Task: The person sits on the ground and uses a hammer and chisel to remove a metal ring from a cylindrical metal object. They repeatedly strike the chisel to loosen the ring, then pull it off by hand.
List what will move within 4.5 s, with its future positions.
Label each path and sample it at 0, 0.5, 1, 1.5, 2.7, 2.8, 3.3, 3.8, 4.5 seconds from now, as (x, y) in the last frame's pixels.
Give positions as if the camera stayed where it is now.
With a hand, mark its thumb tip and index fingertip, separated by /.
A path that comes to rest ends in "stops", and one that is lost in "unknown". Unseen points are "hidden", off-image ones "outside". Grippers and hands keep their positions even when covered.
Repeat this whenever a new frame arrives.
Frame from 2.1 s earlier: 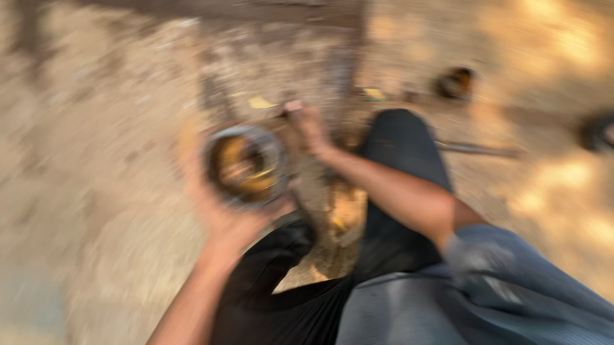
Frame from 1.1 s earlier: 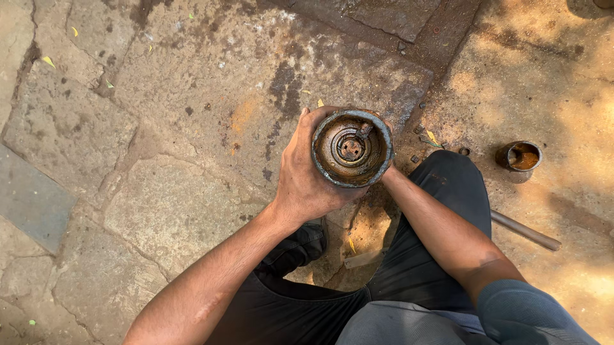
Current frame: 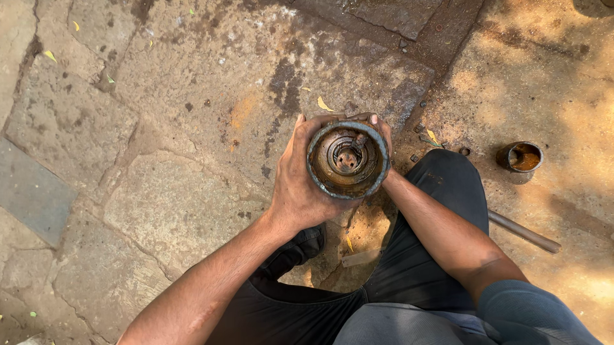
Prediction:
rusty metal cylinder with inner shaft: (348, 158) (349, 167) (353, 169) (351, 163) (351, 163) (351, 163) (345, 165) (343, 161) (350, 145)
left hand: (367, 194)/(330, 120) (366, 203)/(333, 127) (370, 208)/(336, 129) (371, 201)/(335, 128) (367, 201)/(336, 127) (367, 203)/(337, 129) (367, 203)/(335, 128) (365, 198)/(332, 124) (366, 185)/(331, 111)

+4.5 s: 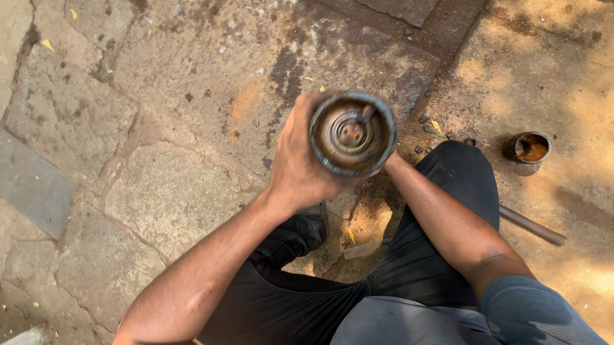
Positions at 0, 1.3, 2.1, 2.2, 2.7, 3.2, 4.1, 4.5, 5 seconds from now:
rusty metal cylinder with inner shaft: (352, 134) (355, 107) (328, 118) (329, 118) (333, 120) (339, 127) (346, 144) (343, 145) (340, 147)
left hand: (370, 172)/(332, 96) (338, 321)/(332, 293) (331, 169)/(283, 107) (329, 168)/(284, 108) (331, 175)/(287, 111) (334, 186)/(288, 122) (335, 201)/(295, 139) stops
right hand: (372, 106)/(355, 110) (347, 155)/(358, 119) (333, 164)/(349, 114) (332, 165)/(350, 113) (335, 166)/(347, 124) (339, 169)/(346, 126) (341, 184)/(332, 139) (340, 183)/(332, 139) (337, 180)/(332, 140)

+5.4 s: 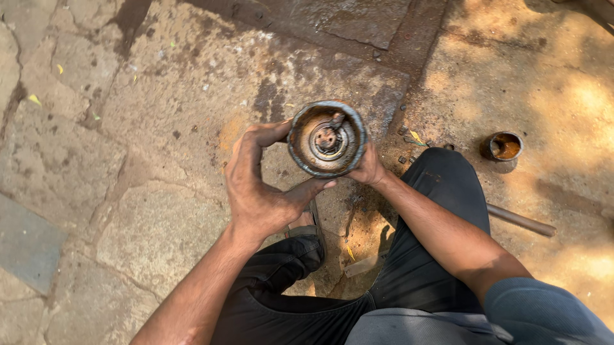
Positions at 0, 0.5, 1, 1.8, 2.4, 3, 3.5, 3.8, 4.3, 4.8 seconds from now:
rusty metal cylinder with inner shaft: (328, 140) (298, 152) (295, 160) (313, 132) (330, 113) (331, 117) (331, 120) (333, 118) (328, 152) (338, 186)
left hand: (331, 185)/(287, 131) (296, 191)/(265, 137) (318, 195)/(297, 132) (329, 181)/(269, 106) (346, 177)/(278, 96) (357, 171)/(301, 94) (360, 138)/(316, 94) (353, 138)/(322, 103) (356, 200)/(288, 117) (352, 231)/(306, 152)
right hand: (331, 173)/(333, 126) (319, 184)/(323, 129) (313, 196)/(315, 140) (327, 171)/(339, 122) (336, 164)/(340, 124) (349, 165)/(340, 122) (331, 168)/(340, 132) (331, 164)/(340, 129) (339, 185)/(340, 124) (336, 167)/(332, 138)

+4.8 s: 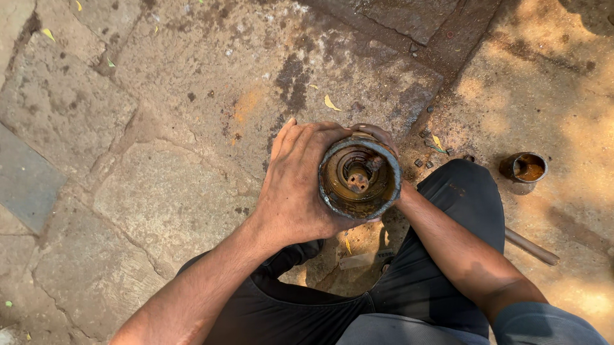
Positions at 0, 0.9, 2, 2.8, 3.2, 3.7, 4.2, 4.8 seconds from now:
rusty metal cylinder with inner shaft: (360, 174) (367, 173) (360, 172) (359, 171) (358, 173) (359, 174) (359, 173) (336, 181)
left hand: (372, 219)/(344, 132) (368, 212)/(343, 130) (365, 215)/(340, 132) (360, 214)/(338, 131) (361, 214)/(337, 134) (359, 218)/(338, 134) (361, 218)/(339, 133) (364, 219)/(337, 145)
right hand: (357, 157)/(358, 127) (359, 164)/(363, 128) (352, 150)/(362, 125) (351, 150)/(359, 128) (350, 153)/(357, 129) (349, 154)/(358, 129) (348, 153)/(358, 127) (339, 196)/(352, 138)

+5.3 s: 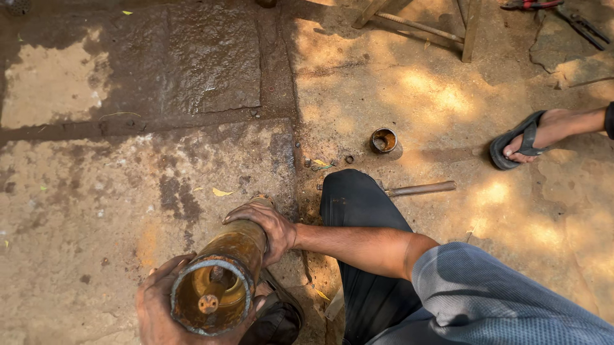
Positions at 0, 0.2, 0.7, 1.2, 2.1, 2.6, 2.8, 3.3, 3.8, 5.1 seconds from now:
rusty metal cylinder with inner shaft: (230, 261) (230, 259) (233, 245) (246, 236) (249, 233) (250, 232) (249, 232) (231, 233) (223, 230) (221, 231)
left hand: (253, 292)/(184, 267) (259, 297)/(182, 265) (257, 281)/(187, 239) (262, 269)/(195, 224) (262, 263)/(192, 223) (261, 264)/(192, 223) (263, 262)/(193, 221) (259, 265)/(188, 223) (250, 264)/(172, 221) (250, 264)/(177, 226)
right hand: (253, 274)/(233, 221) (250, 274)/(235, 217) (263, 256)/(237, 206) (251, 218)/(241, 195) (253, 211)/(241, 191) (251, 212)/(240, 194) (251, 218)/(239, 195) (243, 232)/(236, 191) (240, 253)/(230, 196) (240, 255)/(226, 200)

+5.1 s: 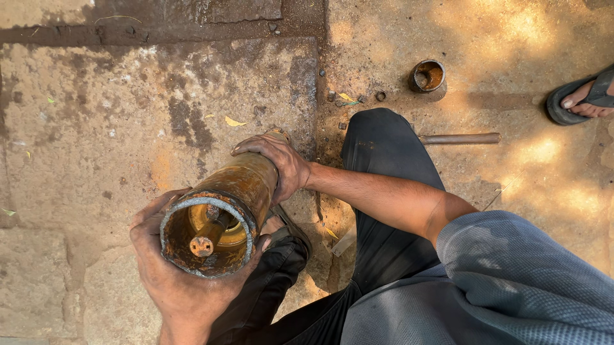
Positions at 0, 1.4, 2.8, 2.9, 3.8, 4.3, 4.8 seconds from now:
rusty metal cylinder with inner shaft: (235, 194) (233, 194) (238, 187) (231, 186) (246, 180) (220, 164) (201, 165)
flat metal chisel: hidden hidden hidden hidden (439, 93) (424, 98) (425, 99)
left hand: (267, 238)/(175, 204) (262, 241)/(167, 206) (269, 229)/(180, 188) (261, 232)/(172, 187) (243, 223)/(153, 186) (236, 197)/(148, 175) (242, 188)/(145, 160)
right hand: (261, 211)/(240, 153) (258, 210)/(239, 151) (261, 202)/(254, 144) (259, 204)/(245, 143) (448, 102)/(450, 95) (431, 101)/(436, 97) (429, 100)/(435, 91)

